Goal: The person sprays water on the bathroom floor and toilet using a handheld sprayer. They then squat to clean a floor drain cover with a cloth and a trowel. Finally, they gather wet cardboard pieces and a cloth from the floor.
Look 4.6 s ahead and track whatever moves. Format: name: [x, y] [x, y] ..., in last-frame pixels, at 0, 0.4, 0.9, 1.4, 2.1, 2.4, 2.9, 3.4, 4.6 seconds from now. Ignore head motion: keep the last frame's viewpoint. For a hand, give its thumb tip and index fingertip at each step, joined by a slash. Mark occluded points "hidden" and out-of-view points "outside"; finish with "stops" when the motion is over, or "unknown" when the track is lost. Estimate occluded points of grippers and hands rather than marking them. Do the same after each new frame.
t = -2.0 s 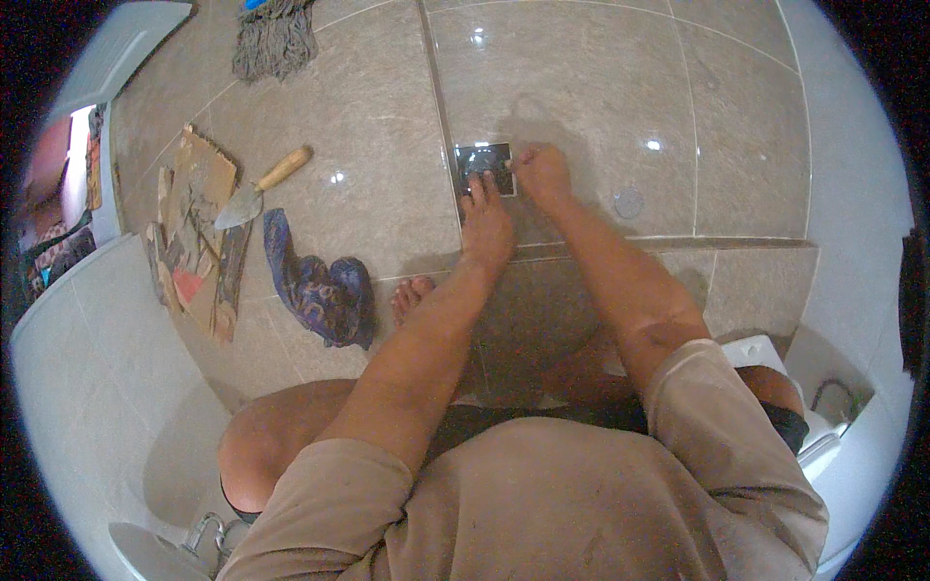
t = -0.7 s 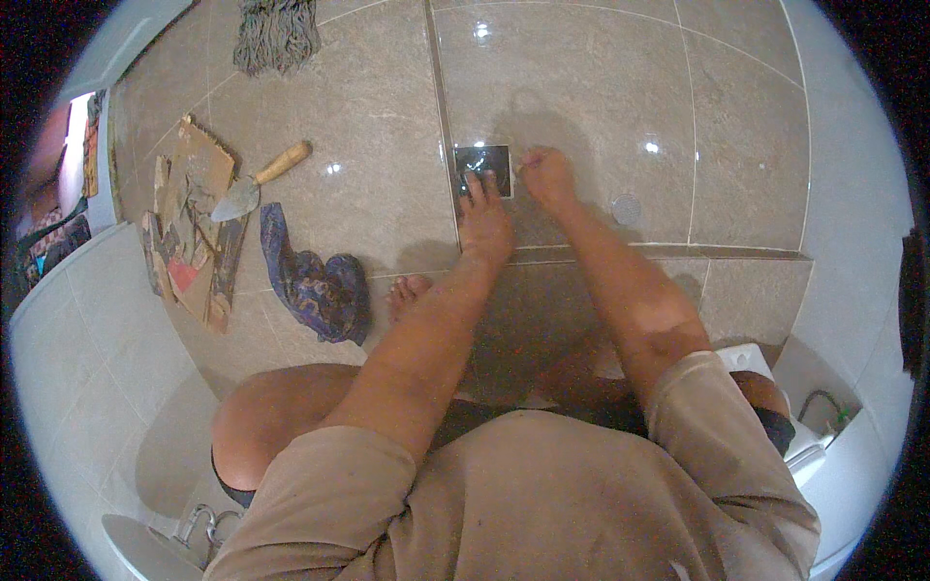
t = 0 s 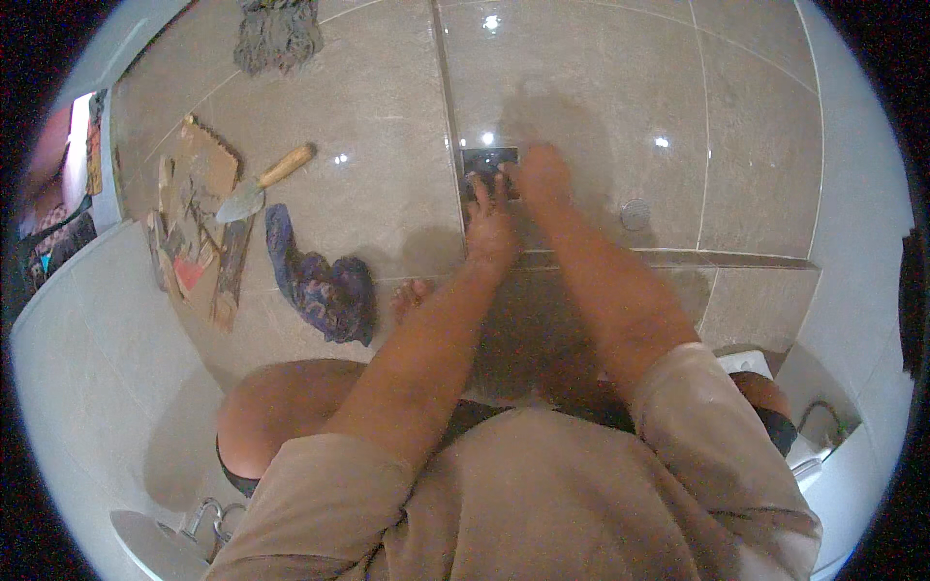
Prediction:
left hand: [507, 226]/[502, 177] [513, 217]/[499, 171] [506, 204]/[493, 171] [509, 228]/[489, 190] [511, 199]/[497, 158] [509, 200]/[499, 162] [511, 232]/[488, 195] [509, 231]/[494, 194] [307, 158]/[292, 155]
right hand: [504, 170]/[530, 163] [510, 165]/[534, 166] [507, 169]/[528, 167] [511, 178]/[529, 169] [520, 163]/[532, 161] [519, 167]/[531, 166] [508, 174]/[525, 165] [508, 172]/[529, 164] [585, 192]/[600, 171]

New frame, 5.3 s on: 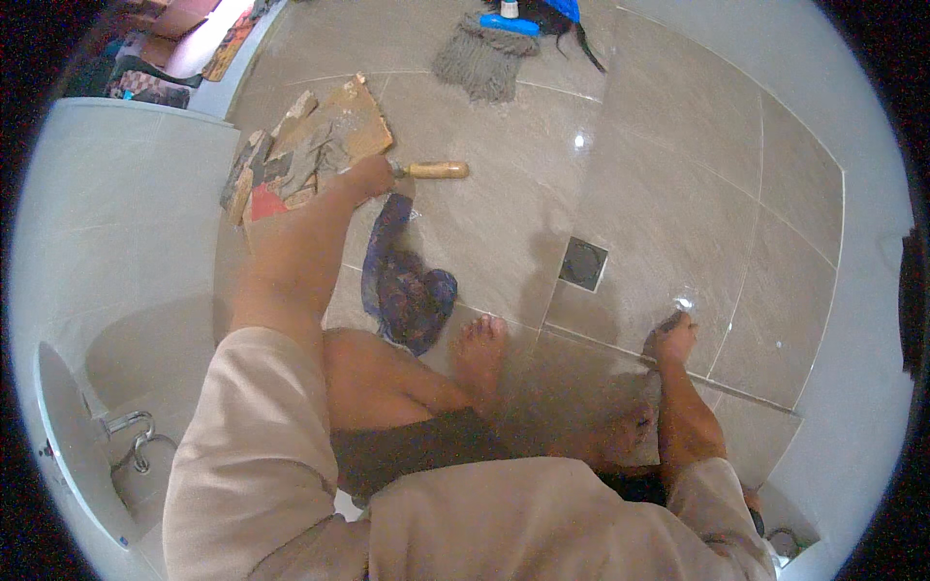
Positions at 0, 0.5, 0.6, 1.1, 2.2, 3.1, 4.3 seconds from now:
left hand: [359, 181]/[350, 183] [408, 165]/[403, 155] [432, 167]/[413, 161] [483, 168]/[477, 149] [563, 308]/[557, 317] [568, 258]/[567, 285] [568, 261]/[562, 285]
right hand: [650, 318]/[659, 306] [644, 287]/[649, 287] [622, 289]/[630, 279] [586, 272]/[611, 263] [557, 266]/[558, 272] [581, 257]/[629, 229] [587, 263]/[616, 254]

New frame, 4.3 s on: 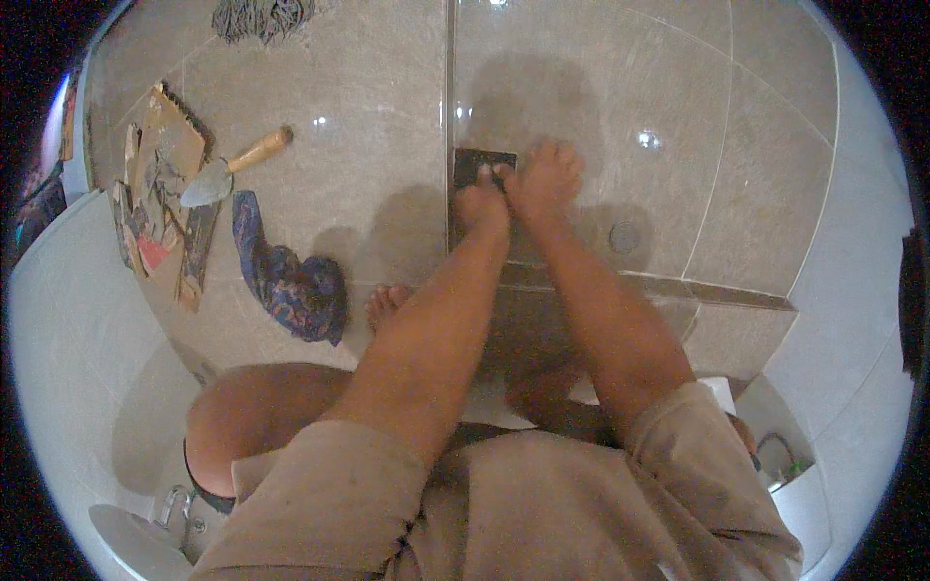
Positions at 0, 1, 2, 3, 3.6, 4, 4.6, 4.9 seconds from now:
trowel with wooden handle: [232, 166] [240, 161] [589, 184] [540, 200] [548, 193] [582, 233] [561, 233] [531, 203]
left hand: [486, 168]/[489, 194] [515, 215]/[501, 178] [511, 215]/[492, 181] [508, 208]/[487, 165] [499, 210]/[483, 169] [504, 227]/[485, 199] [498, 223]/[478, 189] [499, 223]/[479, 188]
right hand: [509, 168]/[545, 149] [271, 162]/[254, 140] [581, 224]/[588, 181] [540, 235]/[551, 233] [562, 214]/[571, 217] [584, 261]/[591, 242] [568, 256]/[575, 239] [543, 240]/[552, 227]

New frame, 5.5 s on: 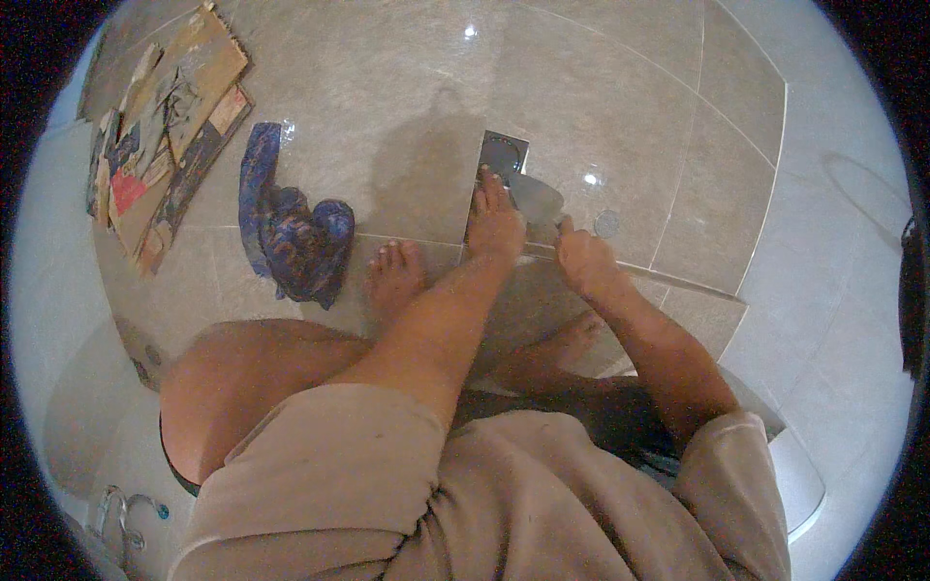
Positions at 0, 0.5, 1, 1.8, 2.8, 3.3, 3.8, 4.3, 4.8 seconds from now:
trowel with wooden handle: [559, 222] [574, 197] [604, 183] [617, 178] [543, 171] [562, 219] [562, 212] [533, 163] [610, 193]
left hand: [507, 214]/[491, 176] [506, 191]/[492, 174] [496, 157]/[498, 182] [503, 174]/[501, 195] [507, 181]/[512, 185] [509, 192]/[504, 183] [507, 189]/[507, 184] [493, 182]/[502, 182] [519, 191]/[504, 187]
right hand: [559, 243]/[566, 228] [569, 222]/[579, 216] [591, 205]/[595, 204] [597, 206]/[597, 210] [561, 197]/[562, 196] [566, 246]/[571, 232] [568, 239]/[572, 229] [549, 186]/[562, 184] [593, 215]/[599, 212]

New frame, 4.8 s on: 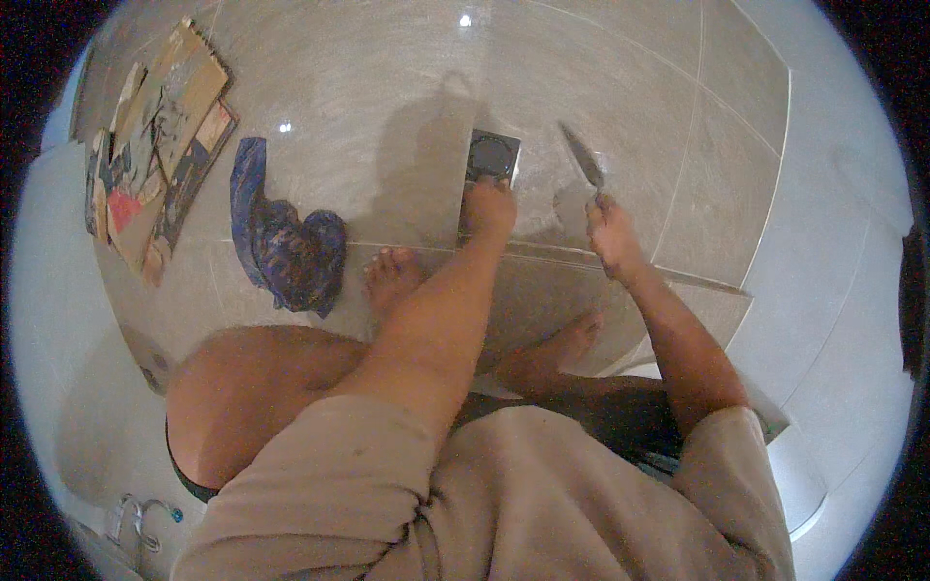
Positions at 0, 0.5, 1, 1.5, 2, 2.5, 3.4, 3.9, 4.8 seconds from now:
trowel with wooden handle: [599, 187] [602, 145] [611, 153] stops
left hand: [507, 187]/[492, 184] [480, 187]/[472, 150] [472, 188]/[468, 156] [488, 193]/[471, 166] [488, 202]/[475, 171] [483, 196]/[473, 165] [496, 188]/[489, 147] [491, 190]/[478, 153] [486, 164]/[475, 147]
right hand: [583, 210]/[589, 205] [560, 164]/[580, 149] [496, 182]/[489, 149] [497, 180]/[487, 148] [500, 197]/[489, 165] [499, 203]/[496, 170] [535, 163]/[529, 140] [533, 178]/[530, 156] [508, 171]/[512, 165]

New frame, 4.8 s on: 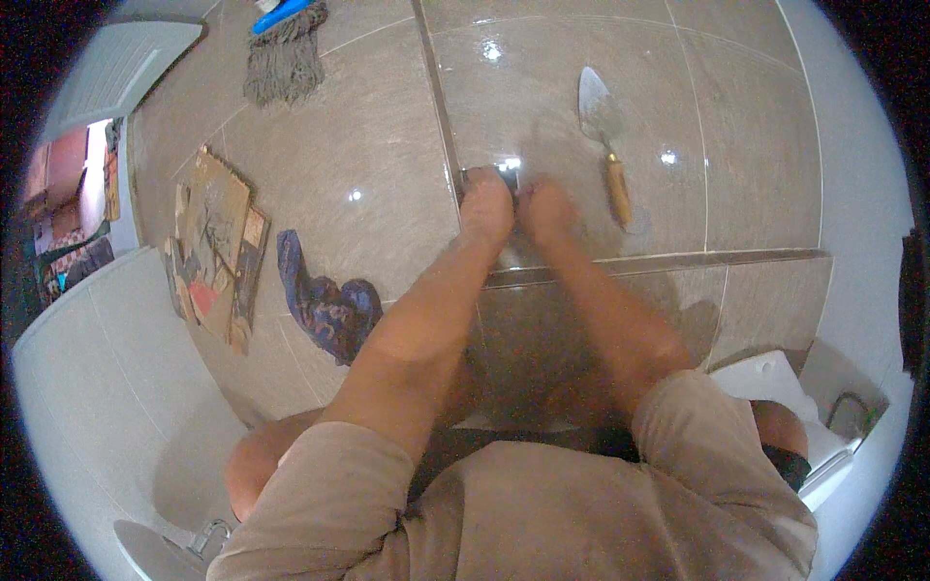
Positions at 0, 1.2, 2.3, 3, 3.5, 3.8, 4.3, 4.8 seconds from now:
left hand: [504, 198]/[490, 184] [500, 208]/[486, 203] [503, 235]/[488, 209] [507, 251]/[496, 218] [511, 237]/[495, 209] [513, 240]/[499, 205] [490, 240]/[482, 226] [365, 328]/[303, 285]
right hand: [529, 199]/[533, 192] [520, 199]/[526, 193] [511, 202]/[537, 183] [501, 187]/[552, 142] [507, 197]/[546, 137] [540, 200]/[551, 150] [548, 196]/[551, 153] [462, 218]/[454, 178]

